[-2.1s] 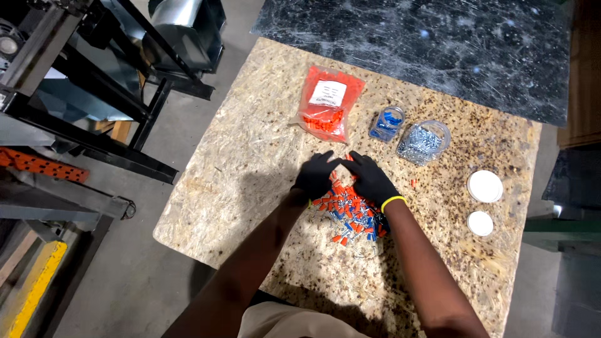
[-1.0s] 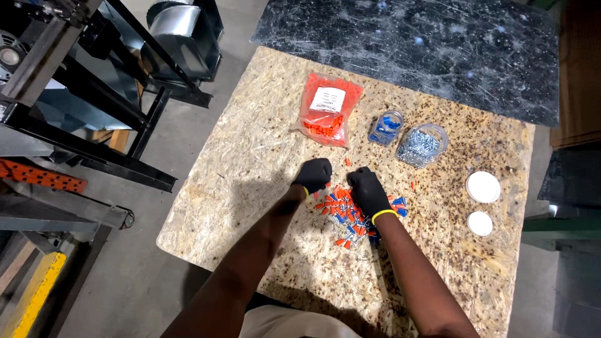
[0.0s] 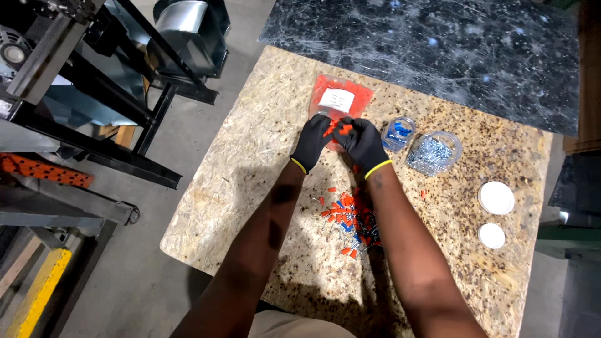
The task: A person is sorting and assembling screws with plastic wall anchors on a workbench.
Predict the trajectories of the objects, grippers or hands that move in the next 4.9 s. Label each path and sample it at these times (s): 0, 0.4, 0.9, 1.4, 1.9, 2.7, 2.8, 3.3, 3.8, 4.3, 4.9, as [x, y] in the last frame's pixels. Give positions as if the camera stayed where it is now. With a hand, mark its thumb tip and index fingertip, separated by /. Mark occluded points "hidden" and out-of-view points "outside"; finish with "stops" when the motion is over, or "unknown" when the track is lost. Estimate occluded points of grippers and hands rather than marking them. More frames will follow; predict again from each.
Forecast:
handful of orange wire connectors: hidden hidden [353, 182] [347, 159] [341, 133] hidden hidden hidden hidden hidden hidden
handful of orange wire connectors: hidden hidden hidden hidden hidden [351, 203] [352, 204] [352, 202] [355, 192] stops
left hand: [327, 124]/[327, 114] [326, 169]/[326, 164] [343, 190]/[346, 192] [332, 168]/[339, 167] [334, 136]/[333, 129] [346, 206]/[352, 196] [347, 207]/[355, 195] [347, 202]/[353, 192] [351, 191]/[356, 185] [347, 184]/[356, 180] [346, 175]/[353, 172]
right hand: [351, 121]/[345, 118] [360, 164]/[355, 156] [362, 195]/[353, 189] [368, 192]/[367, 188] [342, 137]/[345, 134] [351, 204]/[347, 188] [353, 206]/[350, 190] [356, 207]/[352, 187] [354, 195]/[352, 185] [366, 181]/[358, 179] [352, 186]/[354, 182]

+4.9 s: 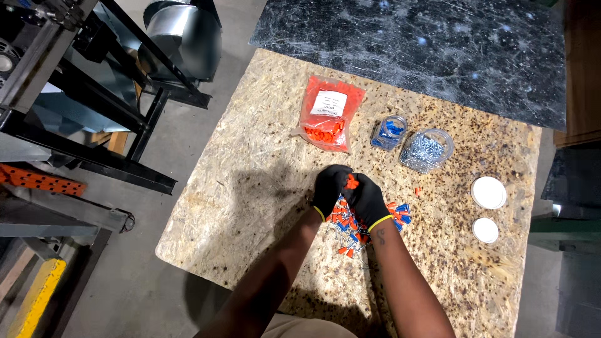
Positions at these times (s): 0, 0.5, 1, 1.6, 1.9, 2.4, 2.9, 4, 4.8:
handful of orange wire connectors: [351, 181] [353, 175] [348, 163] hidden hidden hidden hidden hidden hidden
handful of orange wire connectors: hidden hidden hidden hidden hidden [360, 229] [357, 245] [348, 249] [341, 257]
left hand: [342, 169]/[349, 167] [324, 157]/[335, 152] [321, 135]/[322, 123] [328, 148]/[334, 138] [334, 179]/[340, 176] [347, 212]/[345, 191] [332, 213]/[337, 201] [347, 234]/[347, 221] [317, 228]/[320, 221]
right hand: [348, 180]/[350, 177] [358, 167]/[352, 163] [356, 153]/[346, 146] [358, 138]/[353, 138] [382, 199]/[374, 195] [369, 219]/[357, 209] [366, 238]/[352, 229] [358, 242]/[345, 232] [353, 250]/[340, 239]

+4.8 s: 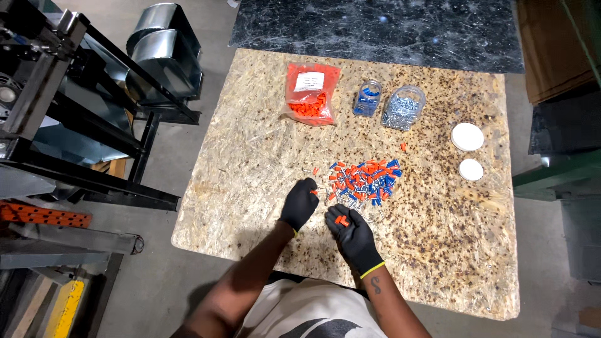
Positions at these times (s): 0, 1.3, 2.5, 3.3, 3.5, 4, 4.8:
handful of orange wire connectors: [342, 221] [354, 218] [338, 149] hidden hidden hidden hidden
left hand: [314, 193]/[315, 186] [336, 198]/[341, 189] [298, 102]/[303, 89] [305, 105]/[307, 88] [318, 130]/[320, 112] [348, 187]/[343, 170] [337, 178]/[337, 177]
right hand: [351, 211]/[338, 205] [365, 212]/[355, 204] [358, 139]/[337, 136] [357, 105]/[342, 104] [378, 138]/[370, 138] [362, 210]/[354, 208] [367, 215]/[360, 209]

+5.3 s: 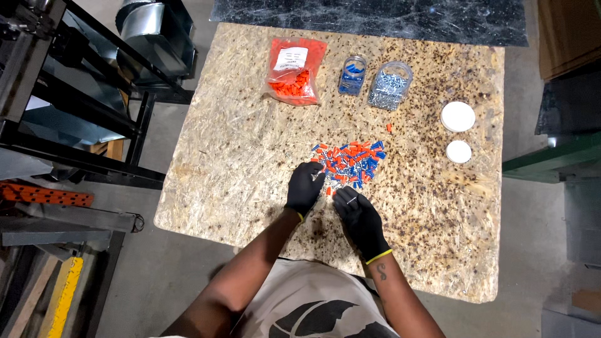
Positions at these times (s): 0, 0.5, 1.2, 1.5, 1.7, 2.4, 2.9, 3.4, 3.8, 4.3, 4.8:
handful of silver screws: [351, 200] [356, 201] [352, 206] [353, 205] [352, 208] [349, 206] [350, 203] [354, 205] [356, 203] [358, 206] [361, 208]
left hand: [324, 173]/[322, 168] [321, 165]/[316, 172] [324, 185]/[329, 177] [324, 187]/[328, 181] [325, 188]/[324, 185] [334, 184]/[330, 185] [322, 189]/[333, 196] [343, 203]/[347, 199] [333, 185]/[333, 176] [338, 185]/[338, 178] [339, 187]/[341, 185]
right hand: [358, 196]/[346, 187] [364, 196]/[351, 188] [364, 201]/[350, 194] [364, 201]/[353, 192] [362, 200]/[351, 193] [360, 201]/[350, 191] [359, 200]/[351, 190] [357, 199]/[350, 192] [362, 200]/[355, 193] [366, 203]/[358, 195] [371, 205]/[360, 195]

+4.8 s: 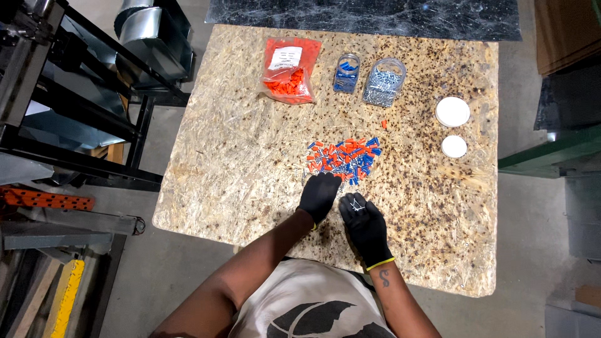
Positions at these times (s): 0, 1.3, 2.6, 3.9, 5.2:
handful of silver screws: [357, 206] [357, 191] hidden hidden hidden
handful of orange wire connectors: hidden hidden hidden [363, 196] [366, 184]
left hand: [335, 185]/[337, 184] [344, 177]/[347, 170] [330, 195]/[332, 189] [354, 151]/[359, 143] [363, 170]/[367, 158]
right hand: [367, 203]/[356, 193] [370, 188]/[359, 178] [414, 77]/[408, 83] [371, 188]/[362, 183] [377, 175]/[364, 167]

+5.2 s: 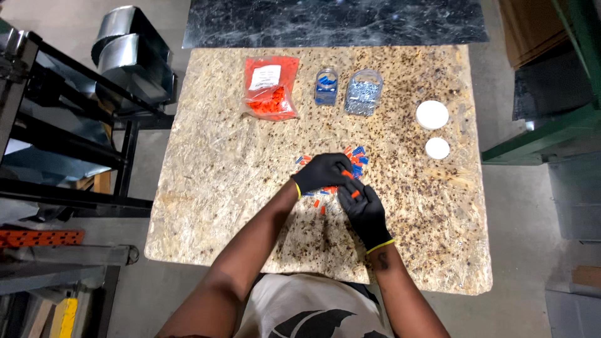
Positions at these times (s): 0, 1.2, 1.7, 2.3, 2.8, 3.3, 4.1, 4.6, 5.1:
handful of orange wire connectors: [355, 193] [288, 114] hidden hidden hidden hidden hidden hidden hidden
orange wire connector: hidden hidden hidden hidden hidden [338, 204] [341, 200] [345, 206] [348, 211]
left hand: [350, 181]/[353, 168] [263, 92]/[262, 77] [264, 113]/[268, 104] [295, 178]/[299, 164] [298, 176]/[299, 169] [299, 186]/[303, 178] [298, 181]/[296, 176] [296, 184]/[294, 185] [342, 204]/[344, 194]
right hand: [365, 184]/[352, 176] [284, 108]/[283, 109] [333, 124]/[323, 122] [335, 220]/[325, 217] [338, 222]/[327, 218] [339, 206]/[326, 201] [340, 202]/[341, 199] [338, 204]/[336, 197] [354, 202]/[347, 197]

